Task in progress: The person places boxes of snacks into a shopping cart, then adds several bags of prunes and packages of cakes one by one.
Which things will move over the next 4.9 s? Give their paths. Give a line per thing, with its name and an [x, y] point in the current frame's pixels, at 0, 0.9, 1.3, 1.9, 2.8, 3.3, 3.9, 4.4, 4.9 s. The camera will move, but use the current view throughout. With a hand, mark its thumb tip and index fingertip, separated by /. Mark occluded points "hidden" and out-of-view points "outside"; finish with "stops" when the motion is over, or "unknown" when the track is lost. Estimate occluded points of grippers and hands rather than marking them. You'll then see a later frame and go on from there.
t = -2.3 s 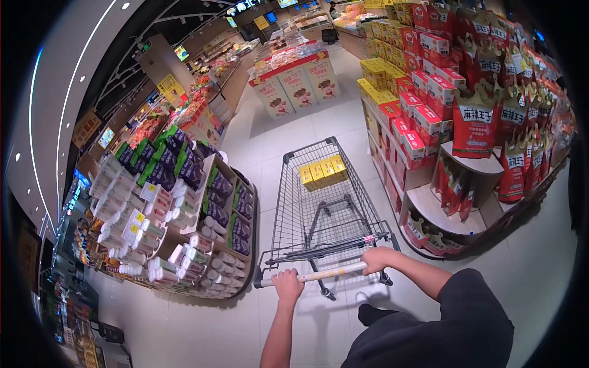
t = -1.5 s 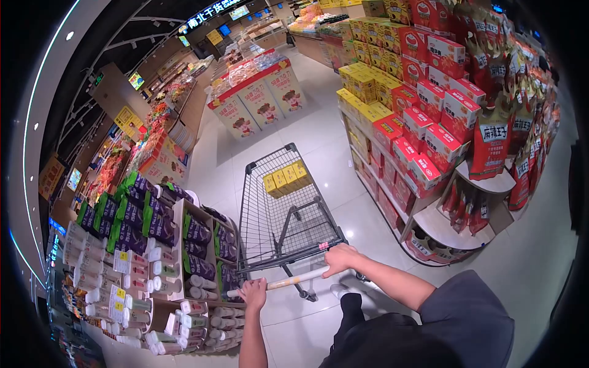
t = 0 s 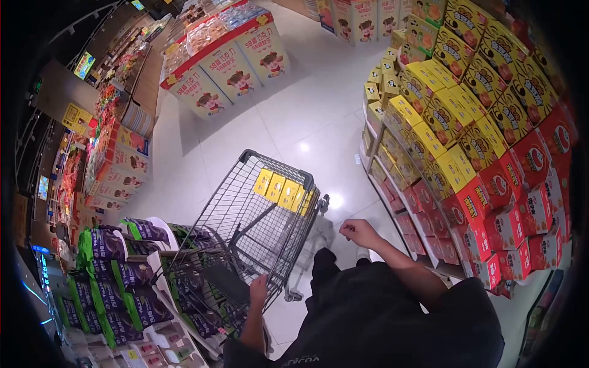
yellow snack box: [263, 182] [276, 195] [262, 205] [348, 203] [474, 152] [478, 149] [474, 154] stops
yellow snack box: [275, 188] [275, 188] [275, 188] [275, 188] [275, 188] [275, 188] [275, 190] [269, 189] [331, 175]
left hand: [265, 275]/[267, 277] [257, 187]/[248, 182] [247, 198]/[235, 190] [298, 201]/[298, 166] [341, 222]/[350, 263] [191, 307]/[230, 292] [275, 197]/[266, 188] [267, 189]/[255, 182] [316, 179]/[323, 151]
right hand: [342, 233]/[342, 233] [351, 262]/[352, 264] [340, 238]/[343, 239] [327, 216]/[353, 183] [469, 166]/[489, 163] [471, 172]/[485, 174] [387, 266]/[386, 266] [383, 262]/[382, 262] [338, 199]/[355, 165]

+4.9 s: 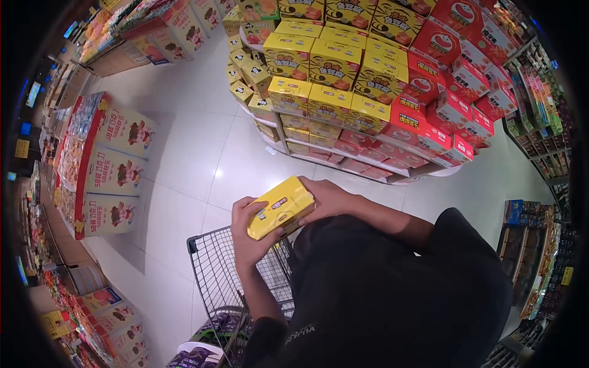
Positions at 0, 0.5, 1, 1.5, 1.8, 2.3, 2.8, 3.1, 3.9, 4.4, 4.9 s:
yellow snack box: [280, 208] [408, 33] [395, 32] stops
yellow snack box: [253, 240] [253, 240] [253, 240] [270, 240] [262, 239] [249, 247] [248, 143] [337, 22] [346, 17] stops
left hand: [278, 232]/[261, 205] [268, 212]/[245, 215] [286, 228]/[274, 233] [275, 252]/[269, 250] [273, 247]/[255, 247] [252, 256]/[234, 255] [244, 173]/[213, 139] [326, 26]/outside [328, 42]/[312, 28] [242, 257]/[245, 258] [276, 247]/[278, 245]
right hand: [308, 225]/[293, 183] [412, 57]/[427, 43] [403, 46]/[414, 37] [359, 168]/[354, 168] [366, 203]/[363, 203] [368, 212]/[366, 211] [356, 176]/[353, 175] [415, 74]/[430, 65] [416, 58]/[419, 58] [363, 169]/[363, 173] [378, 202]/[379, 204]

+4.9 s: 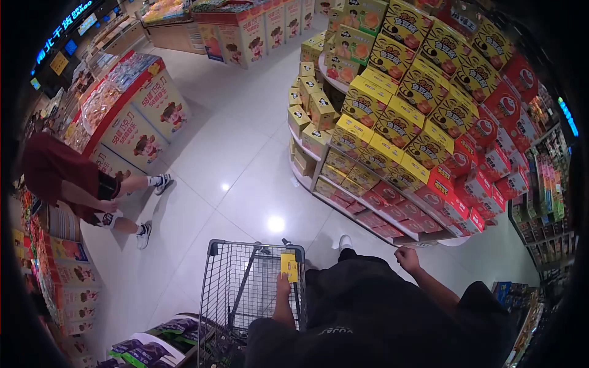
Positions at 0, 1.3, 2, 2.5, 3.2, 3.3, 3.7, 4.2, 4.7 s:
metal shopping cart: [248, 294] [248, 294] [248, 294] [248, 294] [248, 294] [248, 294] [253, 334] [250, 360] [245, 361]
yellow snack box: [289, 267] [272, 270] [337, 95] [416, 56] [402, 65] stops
left hand: [283, 273]/[284, 272] [280, 281]/[260, 279] [319, 126]/[293, 96] [382, 55]/[374, 40] [276, 267]/[266, 269] [282, 298]/[276, 302] [295, 308]/[301, 310] outside outside
right hand: [396, 253]/[396, 256] [380, 214]/[379, 215] [373, 230]/[373, 230] [382, 251]/[383, 250] [367, 227]/[368, 227] [369, 229]/[370, 230] [347, 221]/[347, 223] [325, 299]/[318, 301] [304, 317]/[278, 327]

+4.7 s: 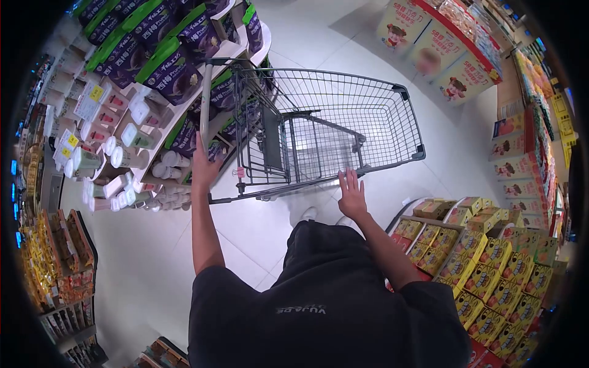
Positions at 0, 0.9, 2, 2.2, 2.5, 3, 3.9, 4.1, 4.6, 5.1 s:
metal shopping cart: [308, 129] [409, 111] [409, 85] [397, 70] [382, 50] [368, 27] [348, 5] [340, 2] [326, 1] [330, 1]
purple and green prune bag: [252, 29] [252, 29] [252, 29] [252, 29] [252, 29] [252, 29] [252, 29] [252, 29] [255, 25] outside
left hand: [220, 158]/[199, 133] [390, 153]/[381, 147] [397, 144]/[386, 136] [381, 121]/[376, 118] [371, 96]/[367, 93] [366, 67]/[360, 66] [337, 12]/[336, 14] [286, 4]/[283, 6] [248, 18]/[244, 22] outside
right hand: [345, 199]/[340, 172] [399, 175]/[401, 173] [435, 132]/[434, 137] [429, 118]/[429, 123] [418, 96]/[418, 102] [409, 68]/[410, 73] [385, 25]/[386, 29] [379, 21]/[381, 25] [370, 15]/[372, 18] [368, 15]/[371, 18]

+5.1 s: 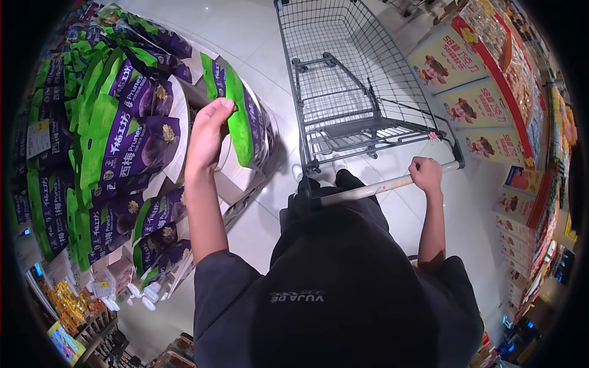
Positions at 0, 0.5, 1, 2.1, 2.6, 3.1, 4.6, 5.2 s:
metal shopping cart: [359, 97] [444, 83] [467, 84] [469, 72] [453, 54] [392, 40] [477, 91] [488, 137]
purple and green prune bag: [247, 120] [334, 67] [331, 105] [334, 109] stops
purple and green prune bag: [214, 75] [214, 75] [214, 75] [214, 75] [222, 83] [224, 81] [384, 106] [372, 109]
left hand: [226, 100]/[235, 105] [318, 67]/[324, 68] [333, 120]/[330, 118] [323, 96]/[315, 99] [207, 72]/[199, 74] [210, 70]/[208, 73] [389, 100]/[386, 107] [552, 271]/[534, 241]
right hand: [413, 166]/[415, 170] [414, 166]/[415, 169] [413, 162]/[416, 165] [411, 153]/[414, 156] [416, 154]/[418, 156] [415, 158]/[416, 162] [410, 158]/[411, 159] [406, 117]/[405, 118]

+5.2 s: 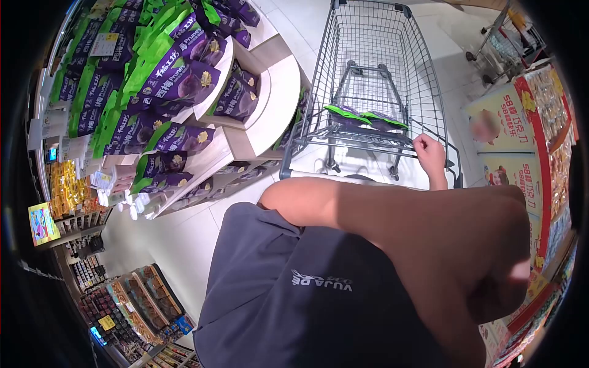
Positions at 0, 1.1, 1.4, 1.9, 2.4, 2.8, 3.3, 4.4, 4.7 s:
metal shopping cart: [370, 97] [372, 102] [376, 108] [375, 109] [373, 113] [376, 112] [374, 107] [356, 89] [338, 85]
purple and green prune bag: [347, 115] [347, 115] [345, 122] [352, 98] [343, 110] [340, 105] stops
purple and green prune bag: [385, 121] [387, 116] [384, 114] [384, 114] [384, 114] [381, 116] [371, 96] [333, 105] [288, 109]
left hand: outside/[444, 300] [306, 130]/[301, 121] [309, 139]/[308, 132] [312, 140]/[311, 133] [311, 138]/[312, 129] [310, 135]/[310, 126] [313, 134]/[313, 128] [305, 124]/[305, 121] [292, 110]/[289, 112]
right hand: [415, 141]/[415, 143] [367, 121]/[369, 116] [351, 129]/[351, 126] [349, 98]/[352, 100] [347, 111]/[352, 109] [389, 131]/[392, 126] [379, 99]/[376, 102] [345, 87]/[345, 89] [286, 125]/[285, 126]

